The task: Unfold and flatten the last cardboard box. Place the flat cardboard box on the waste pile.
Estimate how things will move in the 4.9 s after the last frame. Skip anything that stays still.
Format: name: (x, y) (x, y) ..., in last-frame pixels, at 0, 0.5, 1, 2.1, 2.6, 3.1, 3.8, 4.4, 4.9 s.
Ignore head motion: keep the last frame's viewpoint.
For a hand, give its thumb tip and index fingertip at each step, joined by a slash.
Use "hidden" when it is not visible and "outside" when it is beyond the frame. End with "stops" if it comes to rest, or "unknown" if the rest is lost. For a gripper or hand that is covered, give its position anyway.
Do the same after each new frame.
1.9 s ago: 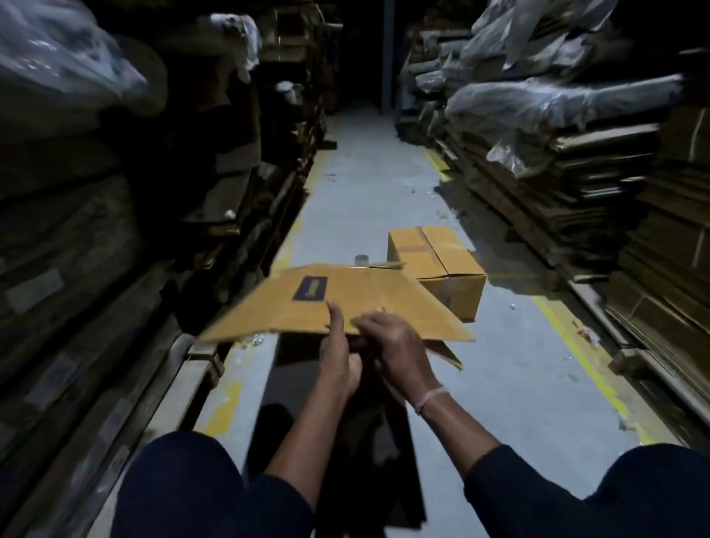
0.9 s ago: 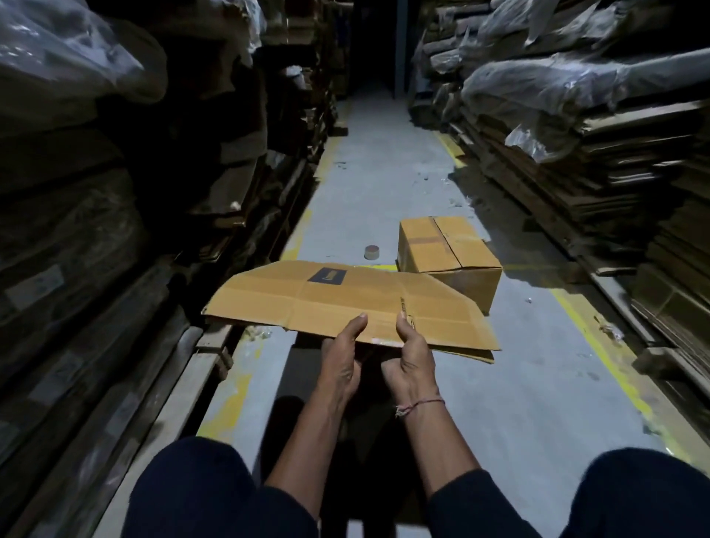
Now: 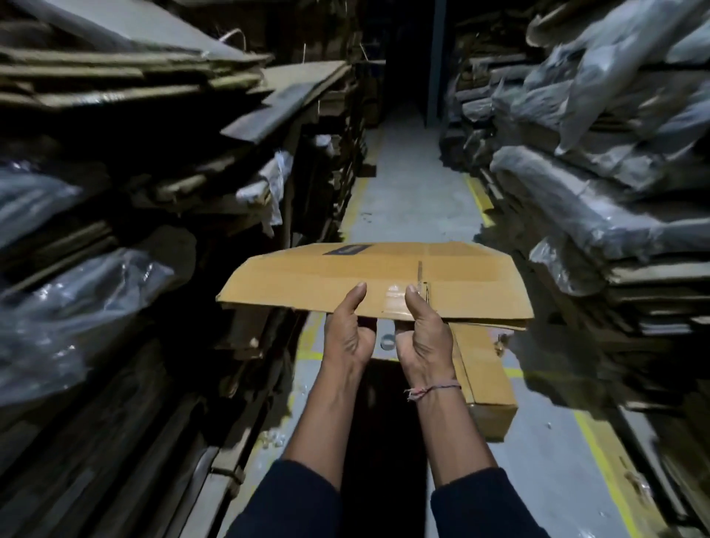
flattened cardboard box with dark logo: (377, 280) outside outside outside hidden hidden hidden hidden hidden
taped cardboard box with white label: (480, 377) (480, 377) (480, 377) (480, 377) (480, 377) (480, 377) (463, 365) (459, 363) (447, 349)
left hand: (371, 289)/(372, 283) outside/(407, 12) outside (144, 38)/(113, 30) (405, 205)/(391, 202) (453, 317)/(444, 303) (451, 381)/(440, 363) (468, 365)/(458, 351) (475, 338)/(477, 342)
right hand: (401, 292)/(399, 288) (452, 3)/outside outside (147, 34)/(147, 44) (412, 200)/(412, 203) (481, 328)/(481, 318) (454, 381)/(464, 375) (488, 368)/(493, 361) (470, 358)/(473, 342)

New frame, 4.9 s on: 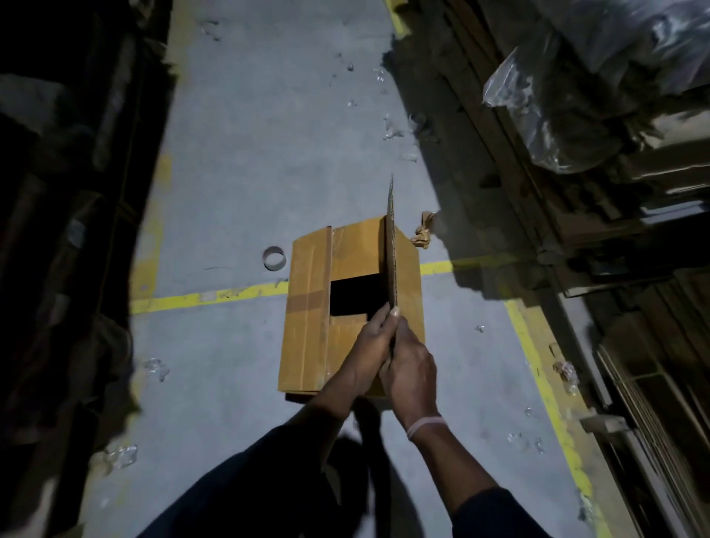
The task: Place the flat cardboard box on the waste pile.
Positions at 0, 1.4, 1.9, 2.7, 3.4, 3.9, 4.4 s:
taped cardboard box with white label: (353, 302) outside outside outside outside outside outside
left hand: (401, 310)/(403, 307) outside outside outside outside outside outside
right hand: (393, 350)/(397, 314) outside outside outside outside unknown

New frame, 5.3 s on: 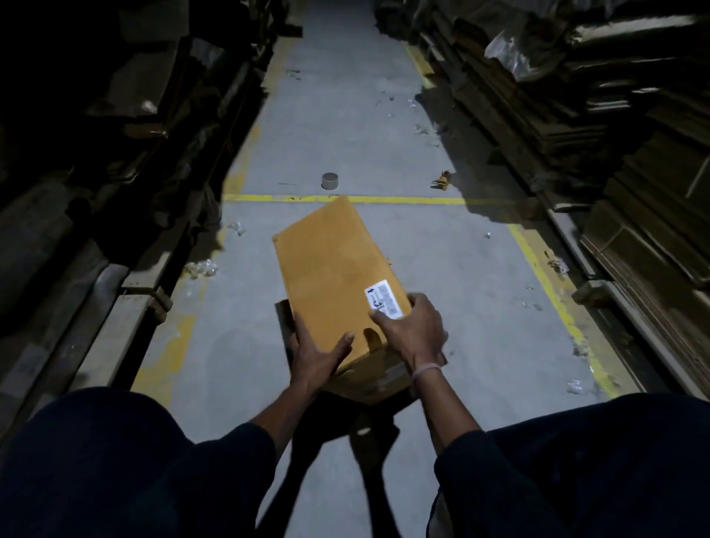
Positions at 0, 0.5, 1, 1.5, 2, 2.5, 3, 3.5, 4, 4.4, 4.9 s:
taped cardboard box with white label: (346, 297) (338, 312) (341, 316) (341, 316) (358, 344) (359, 358) (362, 368) (360, 360) (358, 359) stops
strip of clear tape: hidden (344, 298) (344, 298) (344, 298) (344, 298) (344, 298) (344, 298) (344, 298) (344, 298) (344, 298) (324, 270)
left hand: (351, 335)/(296, 312) (342, 362)/(303, 343) (360, 376)/(324, 337) (362, 378)/(353, 325) (354, 372)/(348, 339) (356, 391)/(348, 352) (356, 379)/(348, 345) (344, 336)/(342, 314) (345, 338)/(341, 319) (353, 341)/(334, 315) (356, 344)/(338, 313)
right hand: (370, 312)/(404, 300) (337, 401)/(338, 376) (366, 349)/(379, 320) (364, 323)/(393, 281) (369, 360)/(415, 321) (367, 386)/(422, 339) (365, 391)/(421, 344) (354, 326)/(355, 307) (349, 322)/(341, 311) (342, 307)/(349, 294) (342, 294)/(343, 294)

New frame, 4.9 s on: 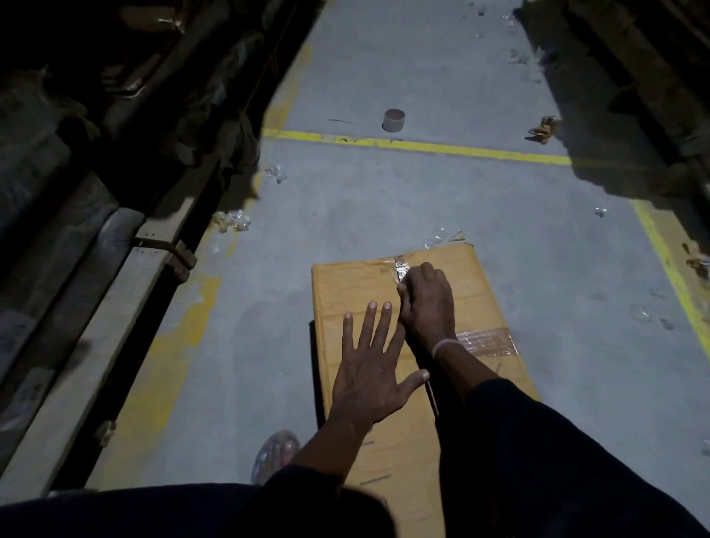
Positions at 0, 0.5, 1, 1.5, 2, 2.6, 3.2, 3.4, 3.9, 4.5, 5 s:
taped cardboard box with white label: (416, 383) (418, 380) (416, 380) (411, 378) (418, 386) (427, 410) stops
strip of clear tape: (402, 270) (403, 273) (404, 272) (406, 255) (415, 258) (401, 359) (392, 342) (407, 343) (407, 340) (388, 314) (232, 290)
left hand: (425, 370)/(401, 317) (425, 369)/(401, 317) (425, 369)/(409, 318) (422, 367)/(408, 316) (424, 365)/(401, 309) (403, 338)/(398, 324) (399, 343)/(398, 336) (407, 352)/(412, 353) (404, 342)/(402, 342) (394, 318)/(379, 313) (279, 313)/(235, 294)
right hand: (408, 287)/(409, 287) (401, 299)/(409, 284) (417, 264)/(416, 271) (426, 229)/(424, 234) (434, 251)/(436, 251) (411, 322)/(414, 321) (395, 343)/(411, 318) (418, 333)/(416, 330) (411, 337)/(413, 329) (405, 324)/(397, 307) (396, 353)/(399, 332)

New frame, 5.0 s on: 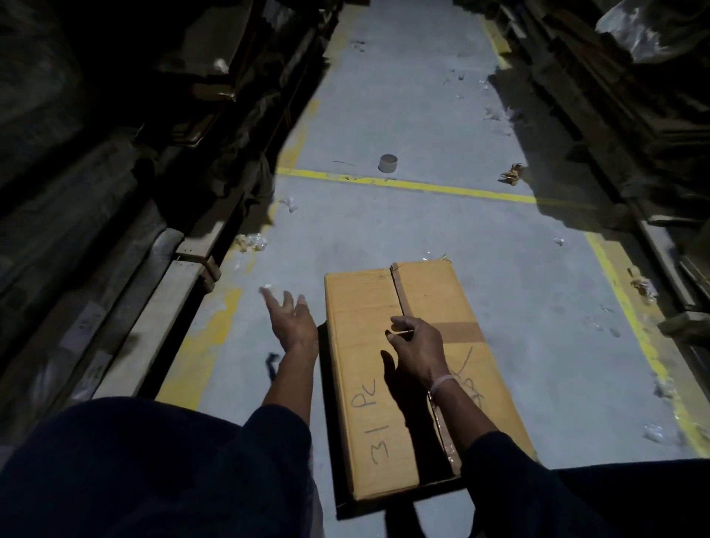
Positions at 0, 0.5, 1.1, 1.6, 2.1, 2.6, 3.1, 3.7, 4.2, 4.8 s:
taped cardboard box with white label: (416, 372) (416, 372) (414, 371) (415, 372) (415, 370) (438, 365) (425, 374) (431, 340) (434, 319) (417, 319)
strip of clear tape: (265, 289) (260, 299) (254, 311) (279, 303) (302, 296) stops
left hand: (304, 304)/(270, 291) (259, 296)/(275, 305) (248, 307)/(258, 312) (312, 300)/(274, 299) (395, 337)/(374, 301) (442, 361)/(410, 312) (442, 393)/(401, 341) (450, 364)/(423, 313) (423, 362)/(373, 320) (290, 354)/(289, 362)
right hand: (391, 335)/(393, 320) (407, 349)/(409, 337) (410, 359)/(414, 347) (406, 364)/(427, 338) (413, 349)/(447, 324) (514, 307)/(518, 322) (509, 403)/(512, 415) (517, 382)/(516, 393) (487, 364)/(501, 366) (411, 391)/(439, 350)

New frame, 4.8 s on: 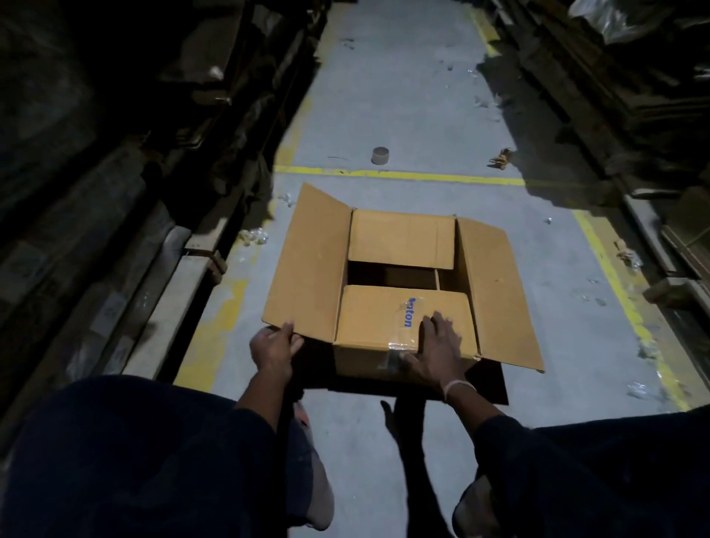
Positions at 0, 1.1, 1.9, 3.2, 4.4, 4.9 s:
taped cardboard box with white label: (402, 288) (397, 306) (431, 308) (438, 321) (422, 312) (448, 280)
left hand: (292, 326)/(291, 334) (327, 330)/(334, 338) (322, 307)/(306, 304) (391, 365)/(343, 333) (337, 320)/(361, 334) (375, 254)/(379, 272)
right hand: (402, 355)/(426, 318) (365, 369)/(372, 342) (459, 367)/(457, 364) (427, 344)/(428, 345) (334, 339)/(352, 312) (377, 352)/(407, 279)

